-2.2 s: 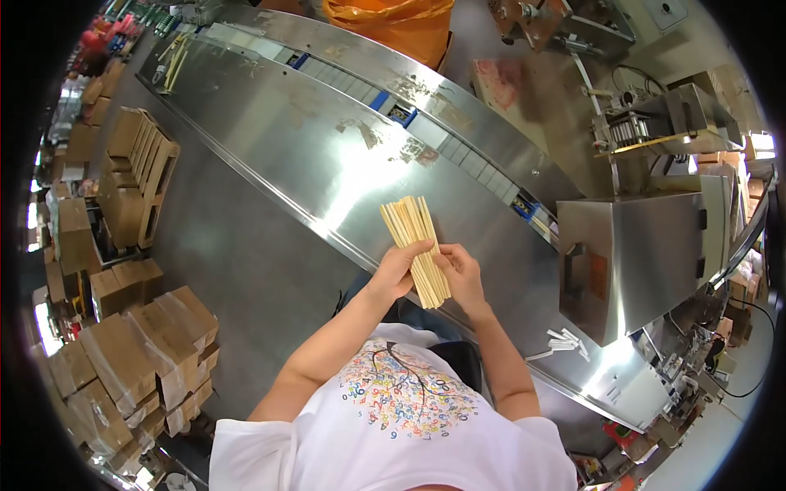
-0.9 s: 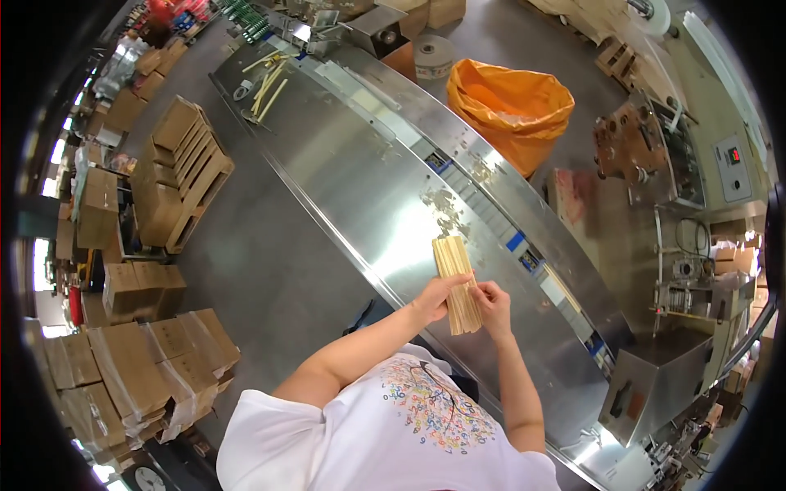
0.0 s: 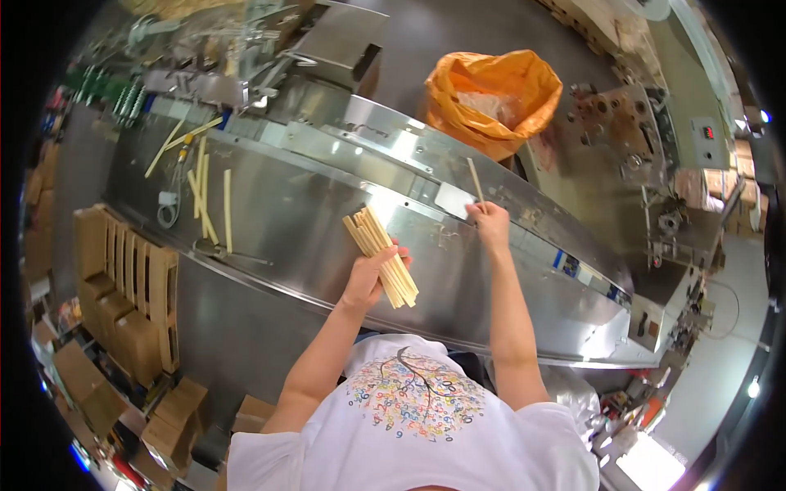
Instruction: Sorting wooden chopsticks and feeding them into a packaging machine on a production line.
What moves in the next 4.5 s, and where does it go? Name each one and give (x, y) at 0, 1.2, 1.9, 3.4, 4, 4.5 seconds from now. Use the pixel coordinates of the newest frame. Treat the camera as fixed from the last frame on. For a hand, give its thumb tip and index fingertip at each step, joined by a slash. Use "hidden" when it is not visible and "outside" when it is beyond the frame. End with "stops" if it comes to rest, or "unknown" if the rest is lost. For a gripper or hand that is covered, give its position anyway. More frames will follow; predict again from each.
bundle of wooden chopsticks: (381, 257) (416, 291) stops
white paper napkin: hidden hidden hidden (332, 124) (340, 129) (358, 131)
wooden chopstick pair: (475, 183) (525, 238) (525, 238) hidden hidden hidden
wooden chopstick pair: hidden hidden (417, 265) (365, 168) (383, 182) (386, 174)
left hand: (394, 251)/(397, 245) (420, 286)/(418, 280) (332, 145)/(328, 138) (327, 114)/(326, 107) (335, 121)/(333, 113) (346, 123)/(346, 116)
right hand: (470, 206)/(473, 211) (435, 287)/(436, 283) (439, 286)/(443, 285) (396, 182)/(398, 181) (418, 206)/(423, 201) (418, 195)/(422, 196)

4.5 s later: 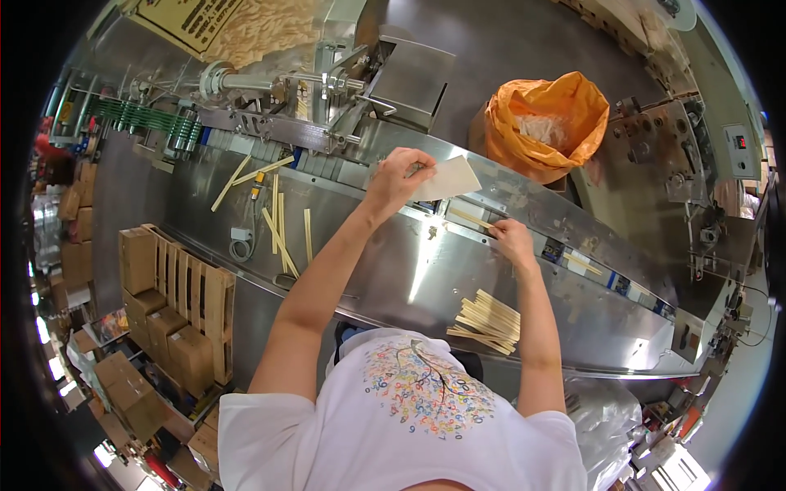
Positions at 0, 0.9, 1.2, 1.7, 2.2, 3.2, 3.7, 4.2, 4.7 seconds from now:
white paper napkin: (445, 179) (450, 160) (456, 153) (485, 204) hidden hidden hidden hidden hidden
wooden chopstick pair: (231, 183) (231, 183) (231, 183) (231, 183) (231, 183) (245, 209) (336, 262) stops
wooden chopstick pair: (263, 169) (263, 169) (263, 169) (263, 169) (263, 169) (286, 170) (351, 263) stops
left hand: (433, 172)/(431, 164) (440, 149)/(438, 147) (443, 141)/(442, 139) (475, 193)/(475, 186) (300, 186)/(298, 177) (258, 192)/(258, 185) (259, 117)/(253, 101) (279, 126)/(274, 98) (284, 127)/(279, 104)
right hand: (490, 229)/(493, 228) (487, 329)/(490, 325) (519, 186)/(522, 178) (485, 320)/(485, 314) (473, 307)/(475, 304) (314, 169)/(314, 167) (339, 187)/(339, 175) (321, 112)/(340, 114) (315, 107)/(331, 114)

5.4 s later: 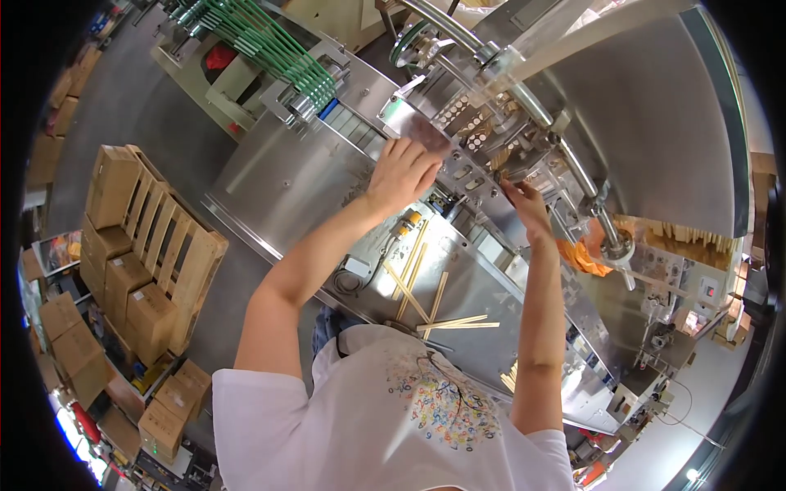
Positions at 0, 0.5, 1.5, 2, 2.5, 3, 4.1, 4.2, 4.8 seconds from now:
wooden chopstick pair: (407, 292) (407, 292) (407, 292) (407, 292) (407, 292) (407, 292) (430, 295) (439, 289) (440, 294)
wooden chopstick pair: (410, 259) (410, 259) (410, 259) (410, 259) (410, 259) (410, 259) (422, 259) (436, 277) (437, 290)
wooden chopstick pair: (411, 280) (411, 280) (411, 280) (411, 280) (411, 280) (411, 280) (427, 275) (439, 283) (440, 294)
left hand: (439, 163)/(434, 151) (484, 159)/(470, 140) (426, 188)/(418, 180) (423, 190)/(418, 187) (416, 195)/(418, 188) (388, 198)/(384, 194) (422, 292)/(420, 271) (435, 306)/(435, 283) (486, 163)/(475, 131)

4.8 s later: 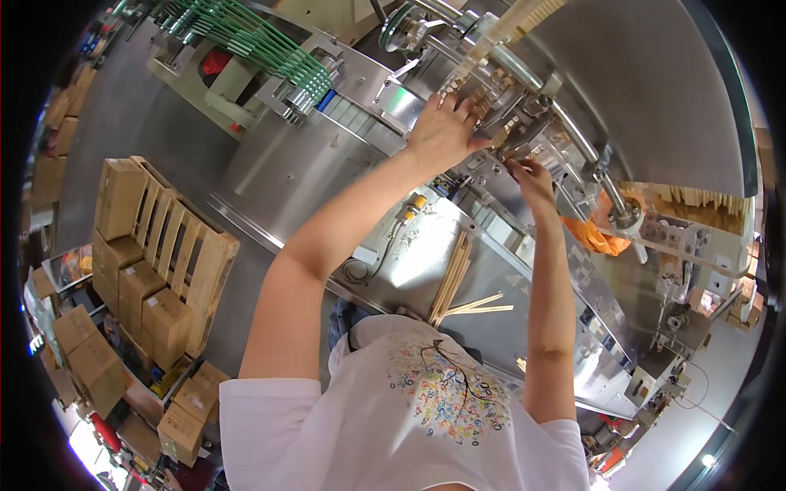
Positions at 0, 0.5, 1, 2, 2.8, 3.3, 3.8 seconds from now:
wooden chopstick pair: hidden hidden hidden (479, 204) (488, 152) (498, 147) (500, 145)
left hand: (486, 140)/(471, 110) (471, 167)/(470, 146) (405, 238)/(404, 230) (434, 205)/(444, 207) (347, 202)/(354, 199) (361, 204)/(366, 200) (350, 207)/(356, 202)
right hand: (509, 162)/(511, 166) (528, 156)/(530, 149) (483, 248)/(485, 244) (471, 252)/(463, 249) (480, 156)/(480, 161) (485, 158)/(485, 159) (488, 156)/(489, 158)

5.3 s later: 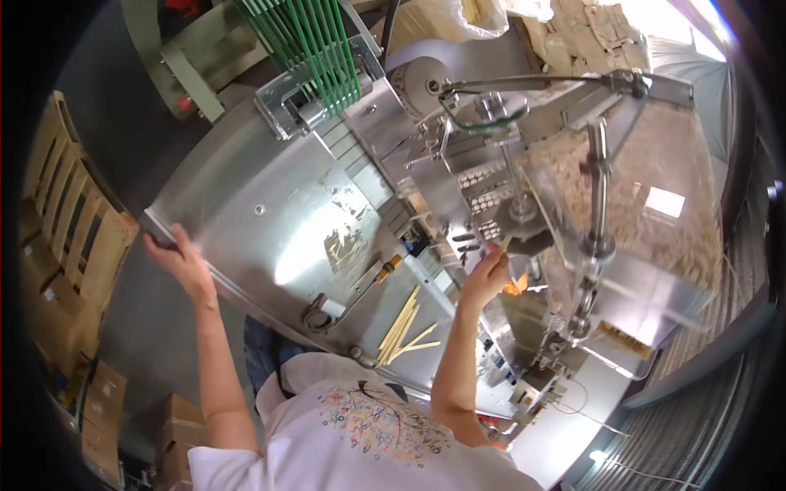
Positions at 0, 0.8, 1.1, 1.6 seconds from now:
wooden chopstick pair: (504, 245) (497, 257) (499, 252) (435, 304)
left hand: (177, 227)/(148, 230) (171, 237)/(144, 238) (177, 219)/(148, 220) (298, 278)/(287, 261)
right hand: (498, 252)/(491, 246) (492, 259)/(486, 254) (488, 269)/(481, 263) (436, 334)/(438, 327)

